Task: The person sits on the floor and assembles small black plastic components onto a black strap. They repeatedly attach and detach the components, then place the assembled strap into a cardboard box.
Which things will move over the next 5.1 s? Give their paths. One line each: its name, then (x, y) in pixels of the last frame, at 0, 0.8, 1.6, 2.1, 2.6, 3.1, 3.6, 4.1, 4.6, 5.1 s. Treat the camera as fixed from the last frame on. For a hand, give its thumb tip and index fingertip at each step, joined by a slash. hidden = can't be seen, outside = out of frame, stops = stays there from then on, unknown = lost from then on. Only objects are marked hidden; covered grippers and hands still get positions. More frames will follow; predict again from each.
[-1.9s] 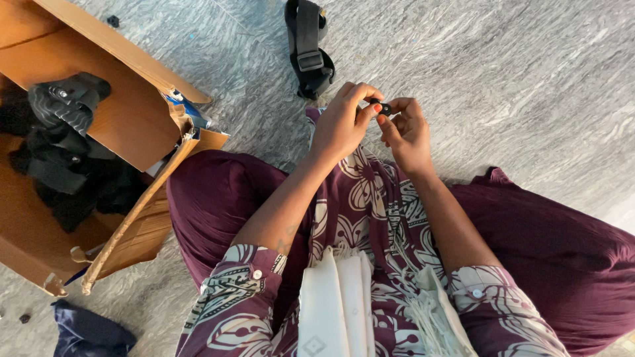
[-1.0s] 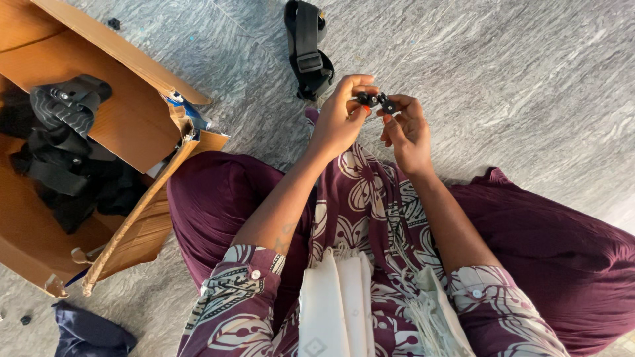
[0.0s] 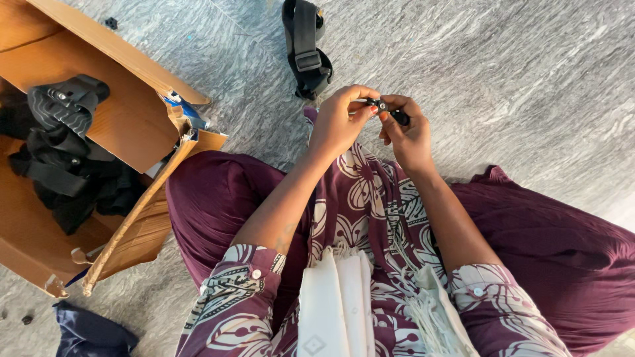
right hand: (382, 114)/(385, 100) (379, 116)/(384, 104) (380, 118)/(385, 105) (378, 117)/(391, 112) (373, 121)/(394, 119) (376, 117)/(392, 109) (375, 116)/(390, 114) (376, 119)/(390, 118) (373, 119)/(385, 106) (382, 115)/(386, 101)

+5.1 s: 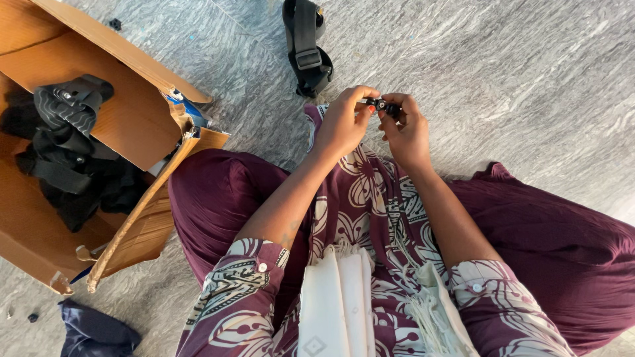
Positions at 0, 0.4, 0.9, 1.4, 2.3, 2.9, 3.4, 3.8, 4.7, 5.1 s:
black plastic mount connector: (388, 107) (386, 105) (397, 108) (386, 116) (383, 124) (393, 107) (390, 117) (380, 116) stops
small black plastic mount piece: (369, 101) (365, 105) (372, 116) (372, 119) (372, 118) (378, 111) (376, 113) (374, 118) (373, 121) (372, 124)
left hand: (369, 107)/(376, 93) (368, 109)/(371, 101) (369, 118)/(367, 108) (357, 124)/(361, 111) (361, 125)/(366, 107) (362, 125)/(368, 104) (359, 128)/(372, 99) (363, 128)/(371, 105) (365, 130)/(368, 109) (363, 128)/(371, 103)
right hand: (382, 114)/(386, 100) (386, 111)/(388, 99) (392, 113)/(397, 103) (381, 122)/(383, 109) (377, 131)/(379, 110) (389, 116)/(397, 97) (385, 126)/(390, 99) (379, 126)/(379, 99) stops

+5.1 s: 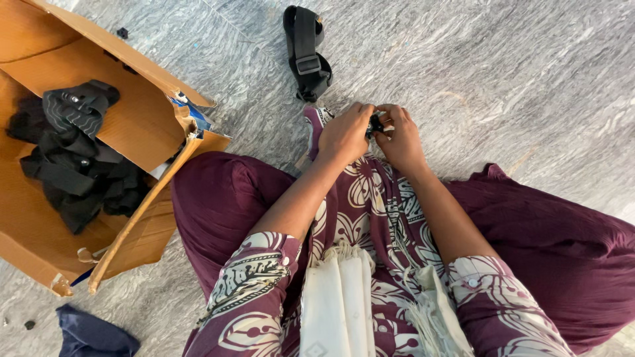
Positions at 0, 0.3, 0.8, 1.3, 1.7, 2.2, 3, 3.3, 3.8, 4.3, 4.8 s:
black plastic mount connector: (377, 124) (381, 127) (384, 124) (381, 125) (384, 125) (387, 125) (386, 118) (384, 117) (384, 119) (381, 109) (382, 109)
small black plastic mount piece: (369, 131) (370, 134) (367, 127) (367, 126) (368, 126) (371, 131) (366, 110) (366, 110) (368, 112) (366, 106) (366, 106)
left hand: (360, 134)/(368, 110) (374, 146)/(363, 117) (355, 131)/(366, 106) (356, 130)/(361, 107) (362, 132)/(368, 103) (362, 136)/(363, 116) (366, 118)/(365, 104) (365, 116)/(367, 101) (366, 118)/(373, 102) (364, 113)/(366, 98) (363, 114)/(371, 96)
right hand: (377, 136)/(380, 108) (386, 136)/(381, 111) (388, 132)/(387, 110) (385, 132)/(384, 110) (383, 134)/(387, 111) (388, 134)/(387, 118) (384, 126)/(386, 109) (382, 125)/(385, 108) (381, 125)/(382, 112) (381, 122)/(389, 102) (385, 116)/(389, 101)

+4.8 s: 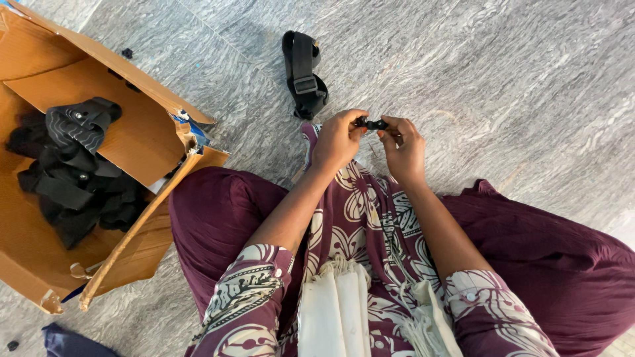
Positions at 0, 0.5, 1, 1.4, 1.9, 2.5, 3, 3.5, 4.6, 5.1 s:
black plastic mount connector: (377, 125) (374, 126) (366, 124) (369, 124) (371, 124) (390, 117) stops
small black plastic mount piece: (361, 122) (359, 122) (359, 110) (369, 112) (374, 116) (377, 112) (379, 111) (380, 109) hidden hidden
black head strap with mounting plate: (304, 76) (304, 76) (304, 76) (304, 76) (304, 76) (304, 76) (304, 76) (304, 71) (371, 95) (413, 141)
left hand: (359, 129)/(367, 113) (360, 129)/(365, 111) (361, 118)/(362, 99) (365, 119)/(367, 106) (366, 122)/(369, 114) (363, 116)/(359, 102) (361, 113)/(354, 99) (317, 95)/(282, 69) (344, 82)/(360, 85) (376, 114)/(393, 114)
right hand: (380, 132)/(383, 118) (378, 133)/(382, 119) (368, 140)/(374, 123) (373, 134)/(377, 114) (378, 133)/(380, 116) (386, 125)/(392, 117) (384, 130)/(399, 109) (386, 126)/(399, 111) (389, 165)/(429, 103) (431, 135)/(416, 123)

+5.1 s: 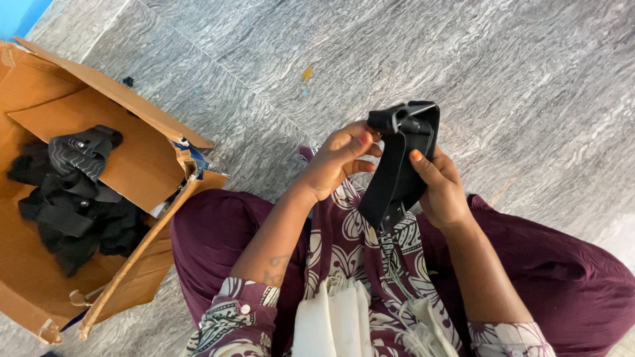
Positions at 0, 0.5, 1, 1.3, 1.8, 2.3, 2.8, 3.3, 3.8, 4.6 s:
black head strap with mounting plate: (402, 159) (392, 155) (372, 134) (352, 135) (348, 151) (376, 165) (366, 144) (376, 171) (381, 184) (381, 190)
left hand: (365, 135)/(381, 135) (375, 137)/(388, 128) (374, 141)/(386, 96) (354, 123)/(356, 83) (349, 118)/(347, 95) (380, 143)/(365, 156) (370, 140)/(365, 112) (374, 143)/(363, 134) (383, 167)/(391, 155) (384, 172)/(390, 160)
right hand: (418, 154)/(404, 143) (406, 151)/(406, 136) (396, 176)/(374, 167) (369, 194)/(357, 188) (386, 194)/(367, 154) (413, 160)/(405, 138) (399, 166)/(388, 153) (386, 169)/(384, 168) (390, 174)/(382, 173) (389, 181)/(383, 181)

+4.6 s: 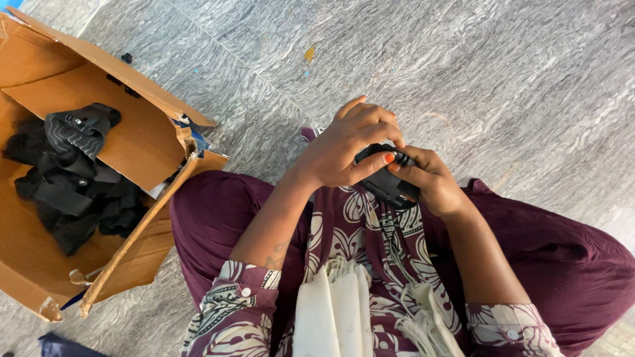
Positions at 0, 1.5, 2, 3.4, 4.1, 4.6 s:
black head strap with mounting plate: (387, 177) (399, 123) (401, 126) (397, 133) stops
left hand: (392, 157)/(399, 144) (391, 143)/(399, 128) (394, 150)/(399, 133) stops
right hand: (395, 167)/(389, 167) (408, 148)/(411, 144) (409, 147)/(413, 146) (407, 148)/(409, 148) stops

